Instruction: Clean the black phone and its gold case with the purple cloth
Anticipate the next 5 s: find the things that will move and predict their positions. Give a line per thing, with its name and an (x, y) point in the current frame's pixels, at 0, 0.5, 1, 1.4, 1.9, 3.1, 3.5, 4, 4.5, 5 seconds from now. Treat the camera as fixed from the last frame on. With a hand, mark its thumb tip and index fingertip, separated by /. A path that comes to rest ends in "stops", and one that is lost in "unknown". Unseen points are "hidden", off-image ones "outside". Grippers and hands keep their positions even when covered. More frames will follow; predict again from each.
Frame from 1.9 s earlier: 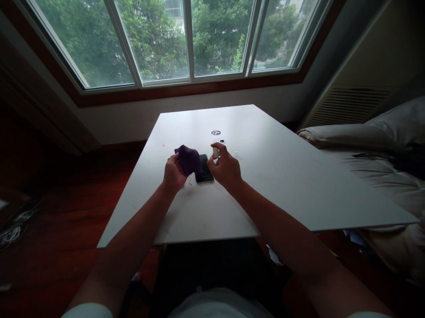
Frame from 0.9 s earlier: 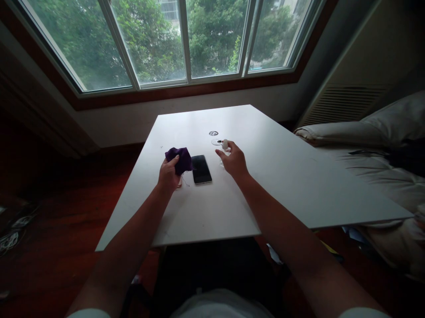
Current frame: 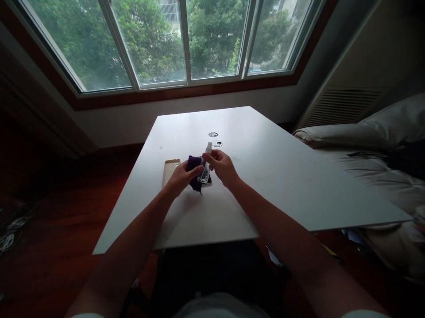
purple cloth: (194, 169) (191, 169) (192, 168) (193, 167) (195, 166) (176, 160) (175, 156) (186, 163) (209, 160) (227, 154)
clear spray bottle: (206, 164) (202, 164) (203, 165) (204, 168) (204, 168) (240, 154) (253, 144) (252, 147) stops
small clear bottle cap: hidden hidden (224, 147) (214, 153) (214, 151) (252, 137) (258, 137) stops
left hand: (202, 166)/(201, 164) (203, 168)/(201, 167) (203, 169)/(202, 168) (204, 172)/(203, 167) (203, 164)/(204, 166) (176, 153)/(175, 154) (173, 150)/(171, 152) (182, 152)/(184, 153) (170, 158)/(167, 159) (167, 170)/(163, 172)
right hand: (206, 154)/(206, 155) (229, 149)/(235, 146) (224, 146)/(225, 143) (217, 153)/(215, 148) (218, 148)/(215, 143) (243, 137)/(254, 128) (248, 140)/(255, 135) (235, 139)/(242, 131) (210, 154)/(211, 155) (234, 149)/(233, 148)

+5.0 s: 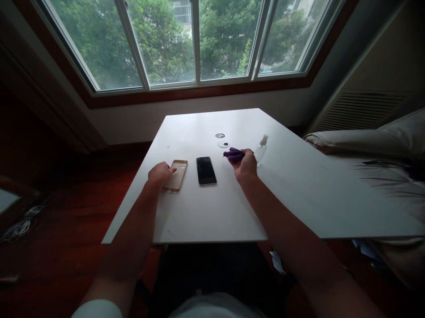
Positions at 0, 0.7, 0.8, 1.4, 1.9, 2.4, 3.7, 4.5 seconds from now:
purple cloth: (234, 155) (234, 142) (214, 148) (198, 155) (194, 159) (221, 158) (209, 161) (211, 161)
gold phone case: (176, 175) (197, 171) (202, 173) (193, 181) (185, 168) (180, 166) (198, 174) (202, 167)
left hand: (174, 169)/(169, 170) (194, 161)/(195, 166) (200, 160)/(202, 164) (192, 152)/(204, 153) (184, 152)/(197, 154) (172, 150)/(185, 152) (199, 159)/(200, 169) (199, 162)/(199, 170)
right hand: (241, 151)/(240, 149) (230, 151)/(231, 146) (216, 160)/(215, 149) (196, 175)/(189, 160) (193, 181)/(183, 164) (227, 156)/(225, 152) (210, 158)/(209, 153) (213, 158)/(213, 146)

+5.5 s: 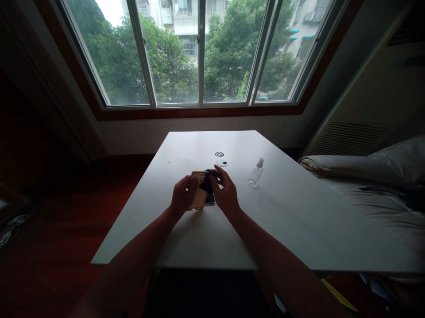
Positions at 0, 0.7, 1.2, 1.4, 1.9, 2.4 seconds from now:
purple cloth: (209, 180) (203, 186) (209, 182) (207, 184) (203, 188) (211, 183)
gold phone case: (199, 190) (196, 189) (204, 192) (200, 193) (194, 185) (204, 177)
right hand: (212, 177)/(215, 166) (207, 180)/(204, 178) (213, 179)/(210, 172) (212, 179)/(208, 173) (205, 184)/(201, 179) (214, 177)/(211, 175)

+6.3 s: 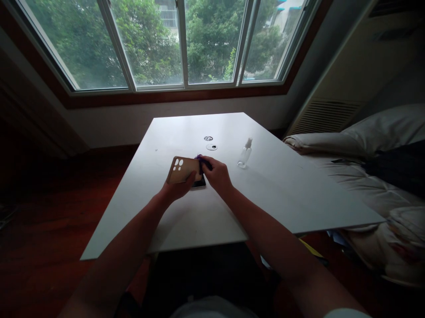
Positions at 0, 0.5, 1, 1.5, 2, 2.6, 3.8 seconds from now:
purple cloth: (203, 163) (196, 163) (196, 165) (198, 165) (197, 169) (215, 155) (208, 165)
gold phone case: (184, 170) (183, 170) (183, 167) (182, 169) (187, 166) (202, 156) (202, 158)
left hand: (195, 173)/(191, 164) (195, 179)/(195, 158) (192, 175)/(191, 161) (190, 169)/(187, 166) (192, 167)/(191, 166) (189, 166)/(187, 172) (195, 170)/(193, 176)
right hand: (204, 164)/(199, 156) (199, 167)/(191, 160) (199, 165)/(192, 156) (198, 164)/(196, 159) (197, 166)/(194, 165) (217, 152)/(215, 152) (208, 159)/(206, 160)

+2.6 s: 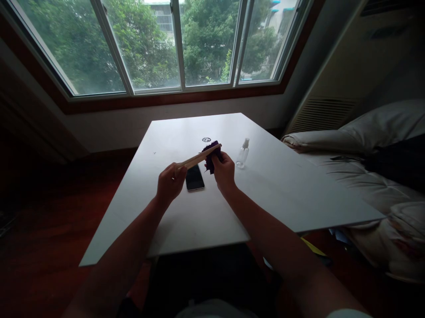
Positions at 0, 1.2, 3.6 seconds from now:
purple cloth: (212, 156) (205, 167) hidden
gold phone case: (198, 158) (198, 160) (203, 183)
left hand: (185, 169)/(184, 175) (191, 172)/(190, 178) (193, 184)/(192, 180)
right hand: (213, 154)/(212, 154) (205, 161)/(203, 162) unknown

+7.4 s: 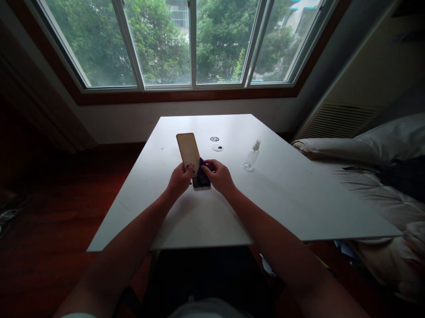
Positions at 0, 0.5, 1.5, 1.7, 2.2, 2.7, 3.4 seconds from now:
purple cloth: (203, 170) (205, 173) (227, 158) (224, 147) (196, 164) (206, 168) (217, 161)
gold phone case: (189, 154) (191, 156) (189, 162) (194, 164) (189, 162) (198, 161) (207, 169)
left hand: (194, 164)/(194, 168) (195, 165)/(195, 166) (192, 167)/(195, 166) (195, 169)/(197, 169) (192, 164)/(197, 166) (199, 165)/(199, 171) (205, 173)/(203, 177)
right hand: (203, 167)/(203, 163) (203, 166)/(204, 165) (232, 152)/(227, 154) (219, 157)/(215, 152) (203, 166)/(198, 167) (204, 164)/(206, 157) (216, 156)/(219, 152)

